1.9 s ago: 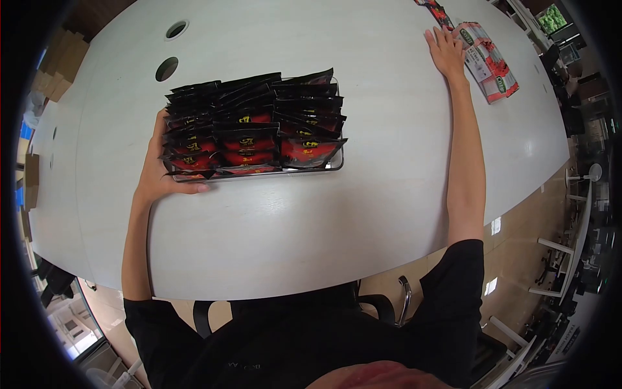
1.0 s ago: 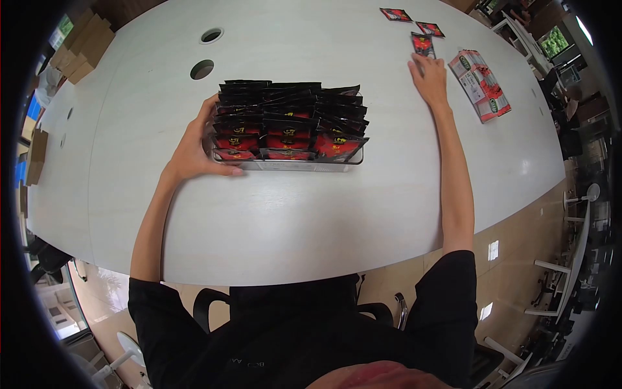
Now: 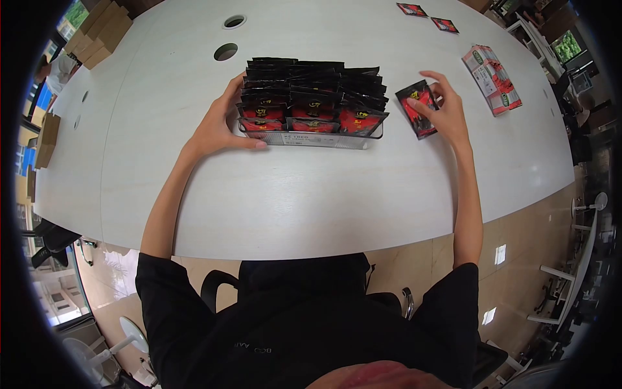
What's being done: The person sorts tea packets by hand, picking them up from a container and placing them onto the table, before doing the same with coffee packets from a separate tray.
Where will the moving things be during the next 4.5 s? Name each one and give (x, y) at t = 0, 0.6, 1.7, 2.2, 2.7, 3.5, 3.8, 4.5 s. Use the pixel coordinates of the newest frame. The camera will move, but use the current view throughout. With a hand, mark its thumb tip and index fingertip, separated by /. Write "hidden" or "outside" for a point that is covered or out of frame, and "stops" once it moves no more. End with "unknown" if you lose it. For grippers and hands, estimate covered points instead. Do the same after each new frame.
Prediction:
clear bin of coffee packets: (312, 104) hidden (312, 104) (312, 103) (317, 88) (330, 29) stops
red and black coffee packet: (418, 108) (397, 104) (364, 106) hidden hidden hidden hidden hidden
right hand: (408, 102)/(419, 80) (414, 110)/(425, 103) (380, 119)/(366, 103) (398, 91)/(395, 75) (394, 89)/(392, 72) (414, 61)/(422, 51) (429, 64)/(424, 52) (425, 49)/(432, 41)

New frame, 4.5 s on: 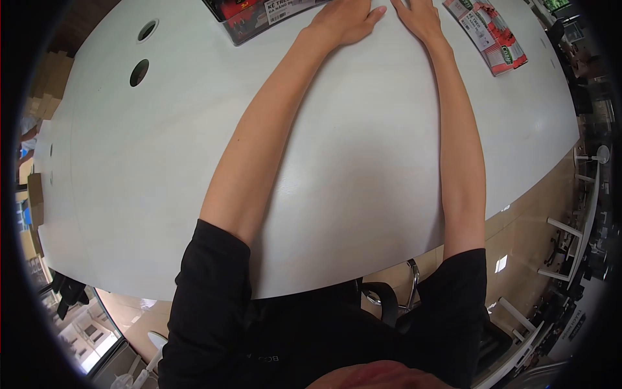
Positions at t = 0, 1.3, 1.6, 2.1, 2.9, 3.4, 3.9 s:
red and black coffee packet: hidden hidden hidden outside (445, 50) (513, 99) hidden
left hand: (380, 10)/outside outside outside outside (379, 25)/outside (309, 206)/(315, 169) (408, 281)/(430, 276)
right hand: outside outside outside outside (416, 58)/(407, 40) (520, 82)/(515, 61) (485, 40)/(482, 30)

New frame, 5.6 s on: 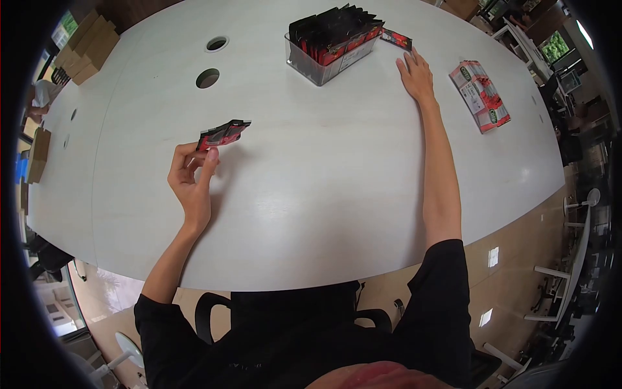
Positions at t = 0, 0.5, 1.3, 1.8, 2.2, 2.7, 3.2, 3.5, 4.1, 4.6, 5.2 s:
red and black coffee packet: (223, 134) (230, 135) (253, 140) (238, 176) (256, 161) (268, 153) (280, 168) (298, 196) (294, 169) stops
red and black coffee packet: (397, 39) (402, 36) (374, 126) (313, 172) (318, 145) (309, 143) (299, 187) (300, 192) (289, 178) stops
left hand: (213, 151)/(206, 149) (220, 150)/(213, 147) (239, 155)/(238, 154) (237, 155)/(246, 181) (225, 146)/(263, 155) (262, 164)/(236, 134) (265, 171)/(250, 150) (284, 190)/(287, 176) (284, 182)/(281, 164) (279, 175)/(276, 157) (280, 175)/(277, 159)
right hand: (397, 61)/(405, 54) (406, 51)/(408, 42) (385, 122)/(400, 91) (326, 157)/(332, 143) (337, 153)/(340, 142) (321, 167)/(358, 118) (320, 177)/(333, 147) (311, 183)/(308, 178) (339, 115)/(353, 88) (361, 77)/(360, 54) (365, 73)/(357, 48)

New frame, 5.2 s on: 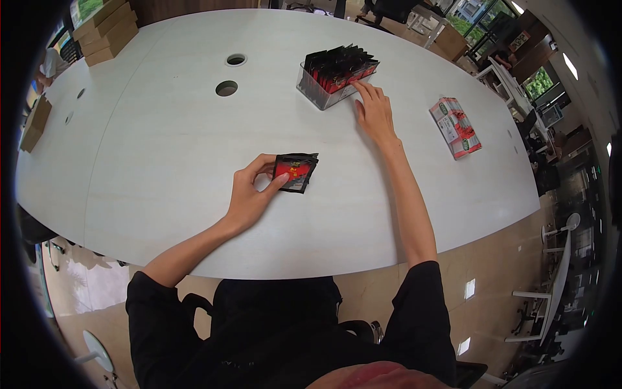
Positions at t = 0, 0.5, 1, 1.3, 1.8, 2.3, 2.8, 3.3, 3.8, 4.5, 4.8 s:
clear bin of coffee packets: (336, 77) (335, 76) (334, 76) (334, 77) (313, 110) (297, 130) stops
red and black coffee packet: (296, 169) (298, 171) (299, 172) (299, 171) (278, 173) (297, 187) (291, 184) (294, 186) (296, 187) (303, 188) (335, 138)
red and black coffee packet: (293, 173) (295, 174) (296, 175) (296, 174) (275, 177) (298, 191) (368, 126) (347, 127) (338, 129) (341, 126) hidden
left hand: (287, 176)/(285, 162) (288, 178)/(285, 163) (288, 179)/(286, 163) (288, 178)/(286, 161) (267, 177)/(262, 163) (288, 194)/(282, 178) (279, 185)/(274, 178) (281, 187)/(276, 182) (285, 188)/(278, 183) (291, 194)/(287, 181) (292, 192)/(284, 171)
right hand: (359, 103)/(355, 82) (354, 104)/(348, 86) (332, 104)/(333, 94) (328, 93)/(334, 94) (293, 134)/(298, 133) (299, 197)/(292, 175) (364, 132)/(367, 122) (349, 134)/(354, 125) (344, 133)/(343, 128) (315, 182)/(306, 178) (351, 138)/(347, 129)

